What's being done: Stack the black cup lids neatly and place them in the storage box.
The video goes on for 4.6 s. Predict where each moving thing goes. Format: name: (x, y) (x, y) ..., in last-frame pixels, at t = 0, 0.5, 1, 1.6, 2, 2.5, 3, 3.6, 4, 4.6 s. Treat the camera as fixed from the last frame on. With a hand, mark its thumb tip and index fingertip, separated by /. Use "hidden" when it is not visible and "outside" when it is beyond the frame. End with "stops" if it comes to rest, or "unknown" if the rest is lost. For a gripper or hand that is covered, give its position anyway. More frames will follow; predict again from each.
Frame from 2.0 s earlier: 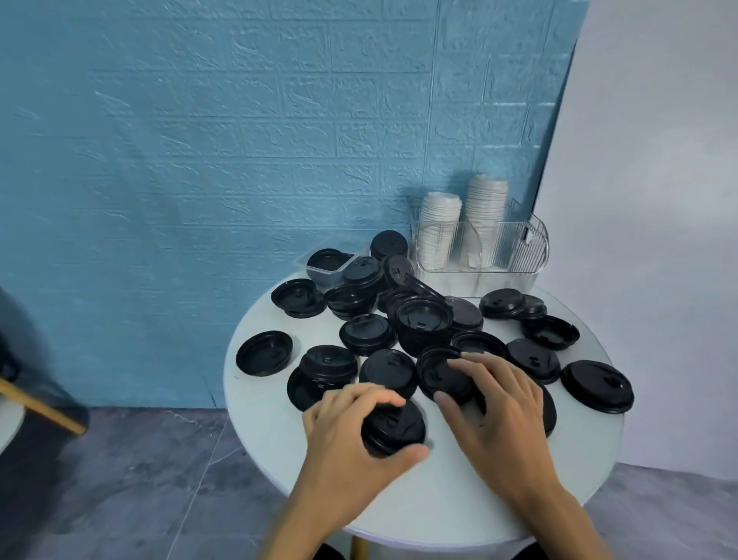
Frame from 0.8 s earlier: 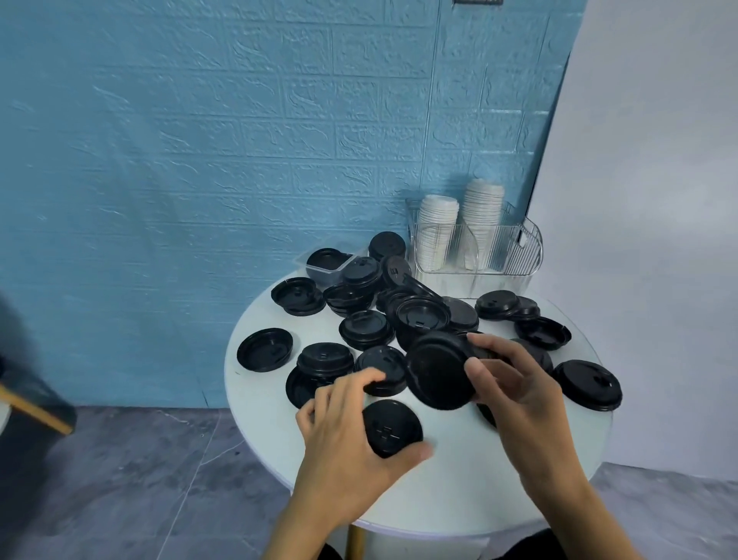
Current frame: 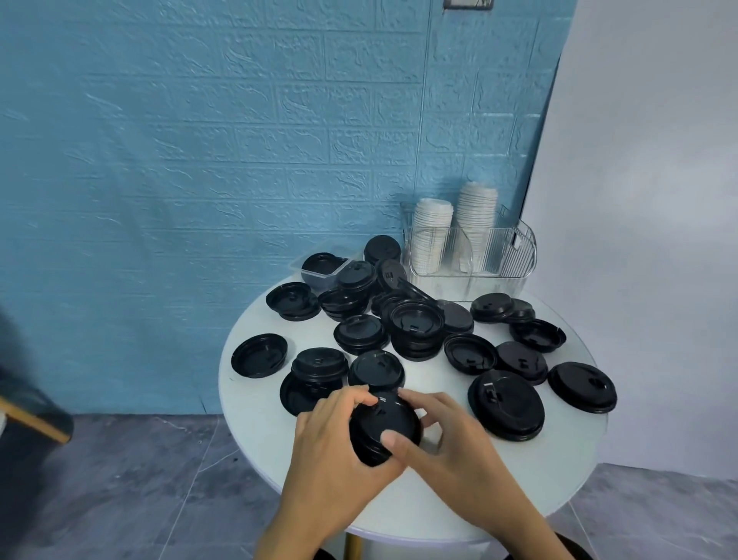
stack of black cup lids: (378, 441) (387, 432) (392, 433) (373, 419) (401, 418) (438, 424) (413, 436) (403, 412) (419, 415) (415, 418)
wide black cup lid: (506, 402) (508, 394) (497, 404) (448, 449) (441, 437) hidden hidden hidden hidden hidden
wide black cup lid: hidden hidden hidden (478, 408) (478, 408) (480, 410) (474, 412) (449, 438) (446, 447) (425, 442)
left hand: (411, 455)/(383, 407) (428, 470)/(374, 416) (429, 479)/(392, 404) (400, 461)/(375, 385) (423, 463)/(407, 381) (464, 463)/(445, 389) (430, 475)/(424, 399) (426, 456)/(412, 371) (436, 457)/(426, 373) (434, 466)/(426, 374)
right hand: (387, 439)/(393, 396) (468, 398)/(481, 352) (472, 429)/(478, 372) (426, 492)/(429, 422) (439, 482)/(466, 357) (460, 445)/(457, 385) (465, 452)/(467, 388) (432, 498)/(445, 373) (433, 496)/(428, 385) (426, 490)/(436, 378)

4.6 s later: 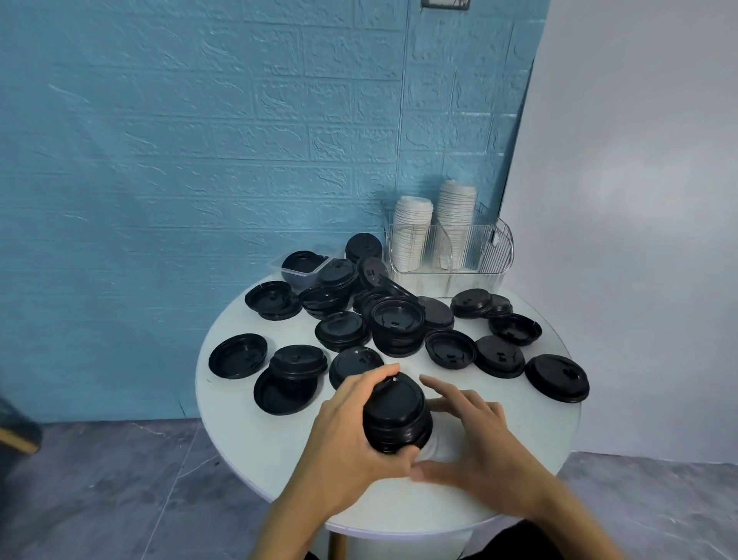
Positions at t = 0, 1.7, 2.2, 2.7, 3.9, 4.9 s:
stack of black cup lids: (395, 413) hidden hidden (376, 407) (379, 430) (377, 429)
black cup lid: (397, 315) (397, 315) (397, 315) (397, 315) (390, 320) (411, 361)
right hand: (407, 484)/(416, 373) (391, 192)/(409, 188) (398, 203)/(414, 199) (400, 194)/(410, 187) (372, 352)/(373, 299) (410, 369)/(421, 340)

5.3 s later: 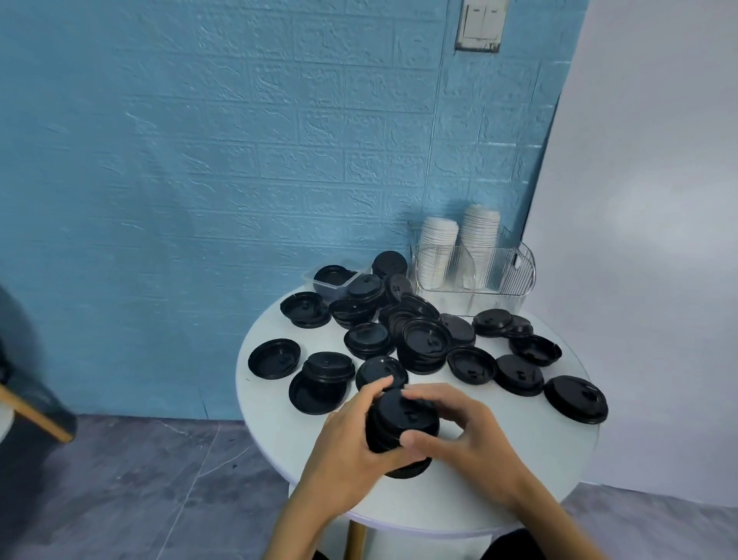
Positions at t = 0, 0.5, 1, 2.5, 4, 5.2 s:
wide black cup lid: (575, 398) (575, 398) (572, 401) (402, 413) hidden hidden
black cup lid: (424, 339) (424, 339) (424, 339) (412, 331) (411, 400) (403, 410)
right hand: (403, 436)/(404, 392) (421, 432)/(415, 389) (551, 408)/(577, 379) (399, 351)/(419, 303) (411, 422)/(397, 371) (396, 442)/(396, 388)

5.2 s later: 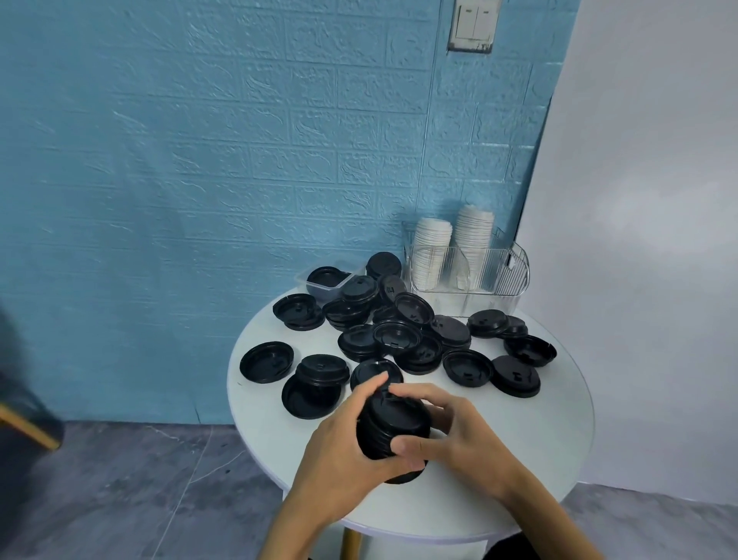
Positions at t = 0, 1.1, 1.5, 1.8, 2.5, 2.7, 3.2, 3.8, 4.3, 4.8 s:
black cup lid: (323, 369) (321, 350) (408, 389) (391, 410) (389, 407) hidden hidden hidden hidden hidden
black cup lid: (397, 336) (397, 336) (397, 336) (397, 336) (397, 336) (397, 336) (357, 336) (311, 343) stops
black cup lid: (421, 352) (421, 352) (421, 352) (421, 352) (421, 352) (419, 349) (415, 342) (411, 335) (419, 345) (396, 407)
left hand: (426, 469)/(391, 375) (420, 456)/(399, 387) (410, 447)/(386, 384) (416, 462)/(375, 368) (408, 454)/(392, 391) (417, 454)/(396, 400) (416, 456)/(393, 397) (414, 457)/(394, 398) (409, 432)/(393, 396) (424, 460)/(384, 374)
right hand: (391, 446)/(391, 391) (302, 367)/(305, 336) (391, 416)/(390, 355) (375, 439)/(378, 380) (362, 435)/(381, 378) (390, 368)/(390, 342) (363, 386)/(365, 352) (383, 384)/(364, 367) (421, 369)/(415, 326) (398, 444)/(385, 391)

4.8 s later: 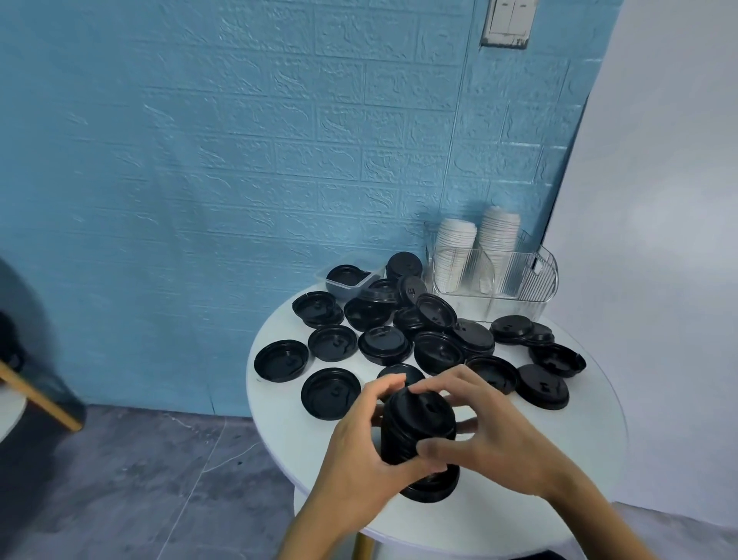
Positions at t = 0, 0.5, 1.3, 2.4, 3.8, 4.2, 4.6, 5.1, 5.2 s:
stack of black cup lids: (417, 436) (422, 442) (377, 434) (388, 445) (388, 451) (388, 451) (402, 405) (412, 427) (414, 429)
wide black cup lid: (430, 483) (430, 483) (398, 467) (456, 403) (394, 427) (393, 427) (410, 383) (422, 403) (424, 404)
black cup lid: (400, 378) (400, 378) (400, 378) (400, 378) (402, 383) (411, 399) (413, 463) hidden hidden
left hand: (448, 471)/(407, 379) (455, 487)/(425, 388) (405, 486)/(380, 398) (425, 492)/(397, 414) (416, 515)/(391, 418) (414, 512)/(393, 419) (429, 461)/(401, 374) (439, 484)/(411, 392) (438, 488)/(412, 394)
right hand: (421, 452)/(409, 396) (418, 449)/(408, 402) (381, 516)/(402, 378) (454, 453)/(458, 383) (394, 393)/(398, 370) (412, 423)/(406, 401) (421, 448)/(419, 432) (447, 394)/(436, 373) (439, 372)/(434, 351)

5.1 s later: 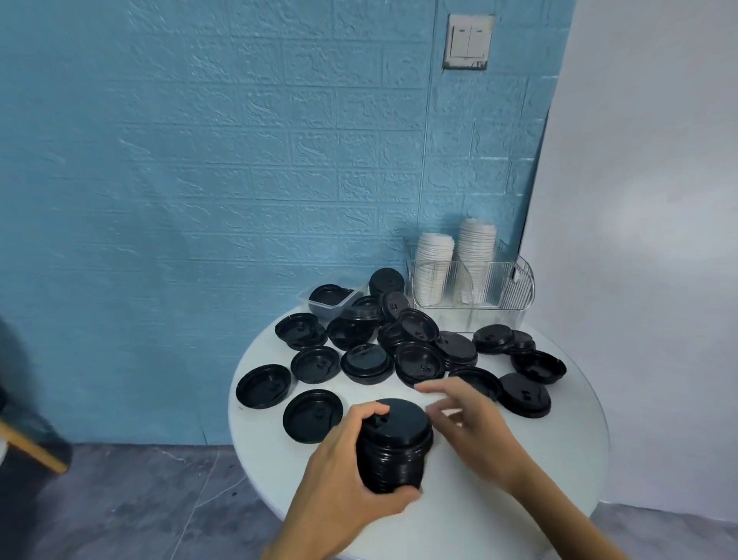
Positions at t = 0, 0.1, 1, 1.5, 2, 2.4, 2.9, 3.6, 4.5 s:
stack of black cup lids: (393, 447) (395, 449) (394, 454) (379, 436) (396, 422) (402, 429) (405, 432) (410, 437) (402, 438)
wide black cup lid: (397, 424) (399, 425) (397, 427) (379, 410) (396, 395) (401, 399) (408, 405) (413, 414) (405, 414)
black cup lid: (420, 363) (420, 363) (423, 386) (431, 421) (417, 464) hidden hidden hidden hidden
black cup lid: (476, 383) (476, 383) (476, 383) (476, 383) (476, 383) (476, 383) (476, 383) (476, 383) (456, 421)
left hand: (423, 504)/(391, 411) (422, 508)/(392, 413) (421, 517)/(393, 418) (414, 499)/(377, 401) (427, 474)/(388, 383) (430, 489)/(391, 387) (429, 497)/(400, 394) (431, 486)/(404, 400) (426, 490)/(398, 400)
right hand: (429, 410)/(417, 389) (421, 388)/(415, 367) (423, 381)/(422, 361) (443, 392)/(432, 403) (427, 411)/(426, 439) (438, 486)/(414, 431) (417, 496)/(419, 426) (453, 452)/(443, 406) (456, 387)/(447, 391)

